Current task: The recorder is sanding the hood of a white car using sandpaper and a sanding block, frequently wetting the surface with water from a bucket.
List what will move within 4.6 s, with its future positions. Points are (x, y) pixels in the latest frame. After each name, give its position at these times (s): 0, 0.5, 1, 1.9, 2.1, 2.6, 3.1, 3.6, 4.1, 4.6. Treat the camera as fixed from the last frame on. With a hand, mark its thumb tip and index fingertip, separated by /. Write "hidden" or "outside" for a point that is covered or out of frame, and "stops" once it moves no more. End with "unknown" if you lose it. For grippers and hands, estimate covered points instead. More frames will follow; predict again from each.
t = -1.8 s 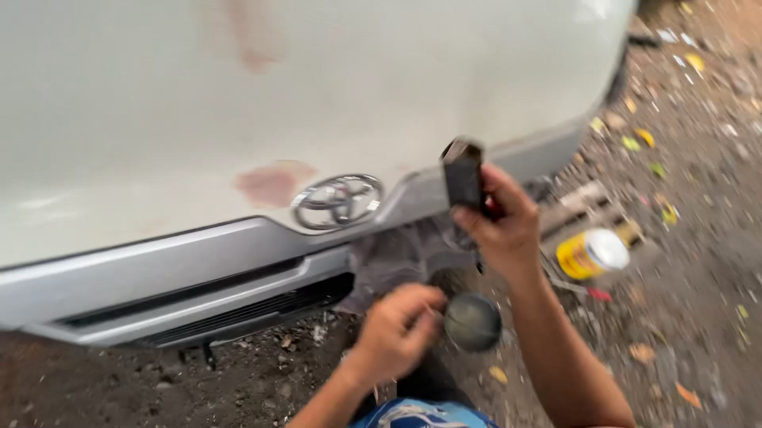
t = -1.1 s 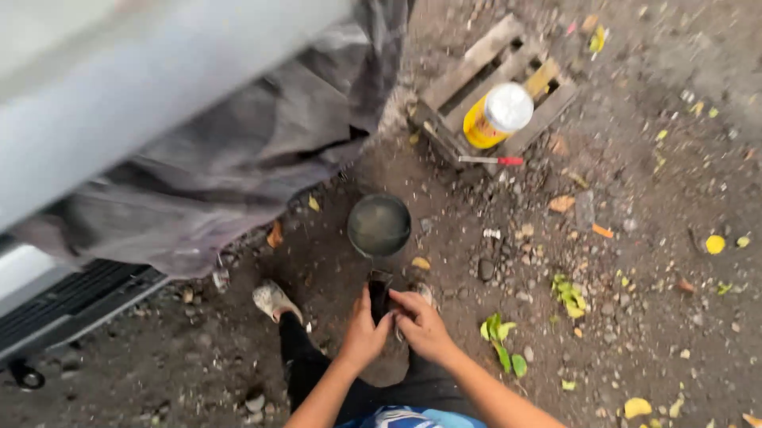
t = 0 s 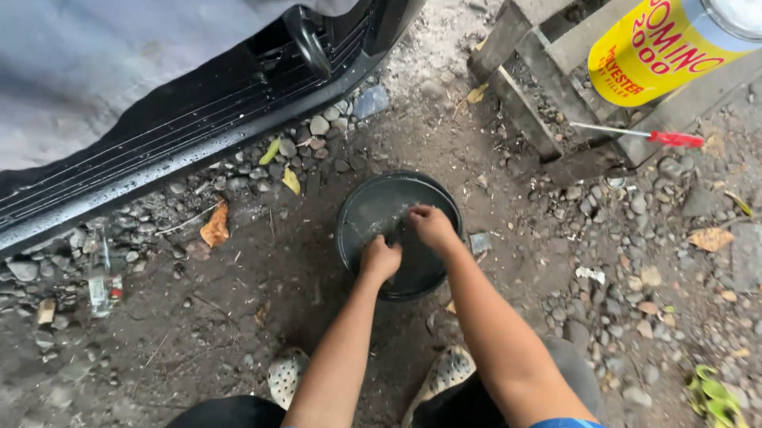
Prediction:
dark sanding block: (395, 233) (377, 215) (389, 227) (398, 191) (415, 194) (448, 183) (432, 196) (430, 181) (431, 178) (462, 163)
yellow-backed sandpaper: hidden hidden (417, 227) (373, 182) (388, 189) (371, 185) (396, 215) (397, 211) (392, 213) (407, 188)
left hand: (398, 242)/(384, 240) (383, 225)/(368, 216) (396, 227)/(395, 221) (405, 215)/(383, 195) (394, 211)/(393, 195) (358, 200)/(334, 178) (371, 204)/(362, 181) (375, 192)/(342, 164) (375, 192)/(370, 181) (358, 183)/(369, 178)
right hand: (411, 215)/(409, 212) (398, 240)/(403, 233) (429, 219)/(427, 201) (393, 212)/(419, 179) (396, 204)/(422, 171) (433, 190)/(447, 156) (440, 193)/(432, 169) (431, 186)/(418, 171) (414, 201)/(425, 170) (435, 179)/(446, 164)

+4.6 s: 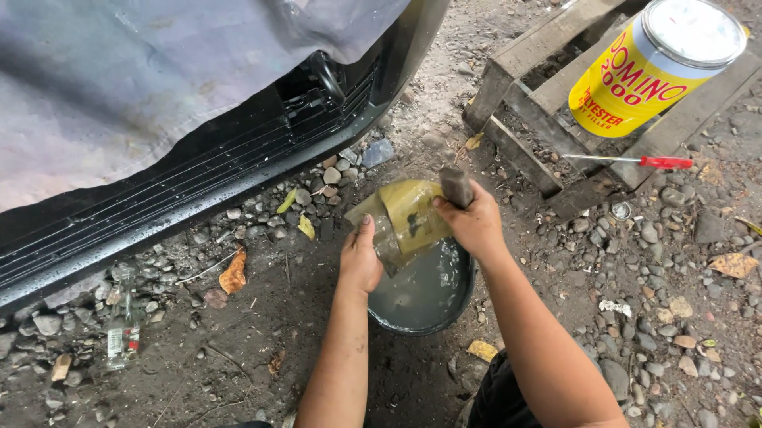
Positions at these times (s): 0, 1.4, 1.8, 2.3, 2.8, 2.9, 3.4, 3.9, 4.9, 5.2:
dark sanding block: (456, 188) (418, 210) (418, 211) (423, 215) (441, 206) (436, 211) (449, 192) (441, 190) (395, 210) (400, 211)
yellow-backed sandpaper: (410, 219) (400, 240) (399, 241) (397, 245) (399, 251) (398, 252) (397, 213) (393, 213) (381, 215) (378, 211)
left hand: (365, 218)/(374, 216) (371, 216)/(386, 221) (362, 212)/(387, 216) (364, 209)/(385, 218) (345, 209)/(372, 211) (343, 208)/(368, 210) (348, 210)/(379, 199) (379, 217)/(384, 209) (364, 213)/(381, 206) (388, 216)/(391, 209)
right hand: (434, 204)/(442, 191) (415, 224)/(417, 195) (416, 225)/(416, 200) (420, 233)/(421, 204) (430, 237)/(430, 210) (427, 241)/(425, 215) (429, 215)/(433, 197) (434, 215)/(445, 176) (396, 232)/(396, 198) (395, 233)/(399, 197)

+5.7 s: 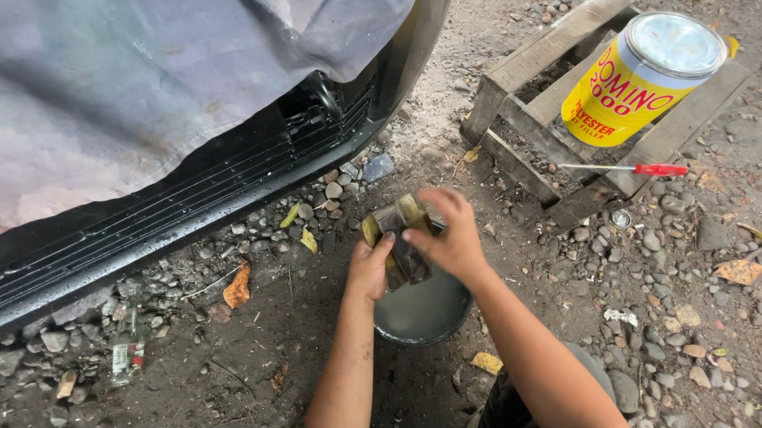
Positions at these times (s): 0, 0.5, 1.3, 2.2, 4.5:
dark sanding block: (402, 241) (409, 216) (416, 237) hidden outside
yellow-backed sandpaper: (388, 235) (400, 214) hidden hidden hidden
left hand: (390, 236)/(394, 230) (420, 230)/(410, 220) (398, 303)/(392, 295) (413, 179)/(397, 155) unknown
right hand: (406, 238)/(419, 196) (415, 249)/(420, 194) (418, 255)/(423, 230) (449, 238)/(430, 234) outside

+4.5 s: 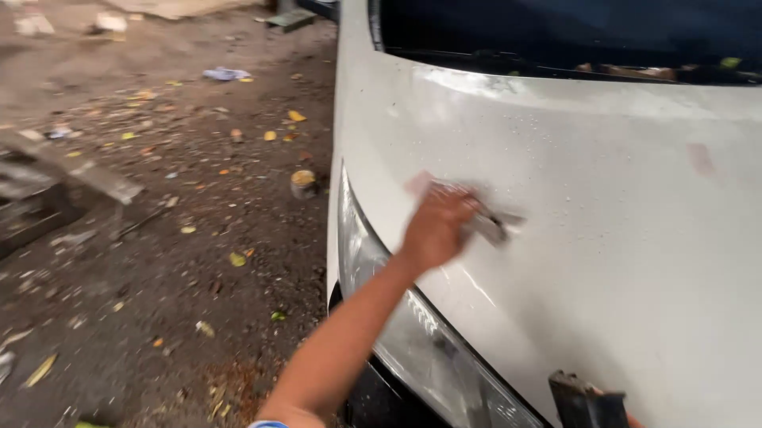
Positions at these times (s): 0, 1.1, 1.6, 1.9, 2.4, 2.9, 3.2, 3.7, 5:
dark sanding block: (592, 407) (399, 192) (398, 181) (391, 198) (398, 176) (402, 162) (405, 165) (404, 163) (387, 197)
gray cloth rag: (479, 212) (408, 125) (402, 132) (405, 125) (405, 132) (407, 127) (405, 128) (405, 131) (407, 124)
left hand: (468, 230)/(478, 206) (400, 142)/(404, 126) (394, 143)/(402, 127) (396, 143)/(404, 126) (396, 146)/(405, 128) (398, 144)/(405, 127) (398, 142)/(405, 127) stops
right hand: (612, 427)/(588, 394) (397, 201)/(393, 177) (397, 199)/(393, 175) (390, 212)/(385, 186) (397, 192)/(393, 168) (397, 182)/(396, 161) (400, 184)/(398, 160) (403, 183)/(399, 160) (388, 215)/(382, 192)

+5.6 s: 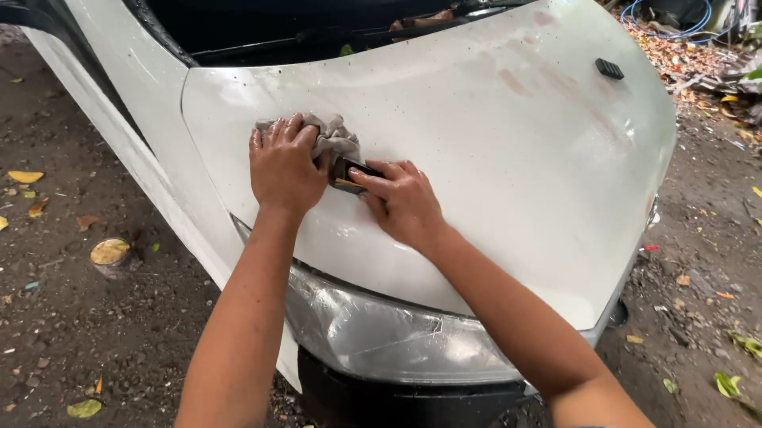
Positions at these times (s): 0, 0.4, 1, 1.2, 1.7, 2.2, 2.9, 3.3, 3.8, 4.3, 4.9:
dark sanding block: (357, 176) (367, 171) (404, 225) (376, 170) (384, 203) (401, 220) (389, 204) (382, 211) (391, 237) (376, 217) (366, 217)
gray cloth rag: (329, 134) (334, 135) (337, 139) (334, 138) (335, 139) (338, 133) (337, 141) (336, 141) (336, 140) (343, 153) (336, 145)
left hand: (324, 157)/(315, 137) (330, 158)/(319, 135) (335, 160)/(325, 141) (336, 160)/(325, 139) (334, 157)/(323, 137) (338, 154)/(329, 133) (334, 157)/(326, 137) (335, 158)/(327, 137) (337, 163)/(333, 140) stops
right hand: (371, 206)/(356, 183) (379, 201)/(364, 178) (409, 246)/(395, 222) (383, 202)/(372, 176) (389, 226)/(376, 201) (409, 245)/(393, 223) (403, 225)/(383, 204) (392, 234)/(374, 213) (402, 264)/(379, 242) (388, 239)/(368, 220) (373, 240)/(356, 219)

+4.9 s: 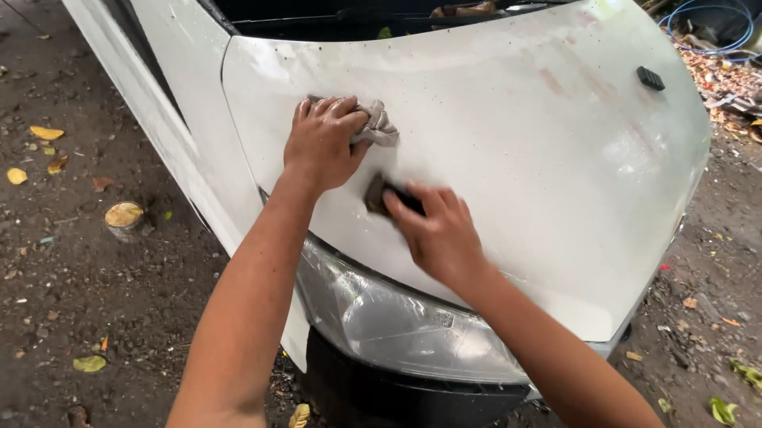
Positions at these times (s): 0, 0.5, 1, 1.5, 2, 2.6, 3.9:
dark sanding block: (396, 199) (412, 218) (424, 225) (395, 203) (382, 175) (425, 206) (424, 180)
right hand: (400, 222)/(387, 199) (423, 243)/(405, 219) (438, 247)/(420, 232) (414, 232)/(396, 215) (394, 203)/(378, 180) (431, 220)/(417, 195) (432, 208)/(420, 181)

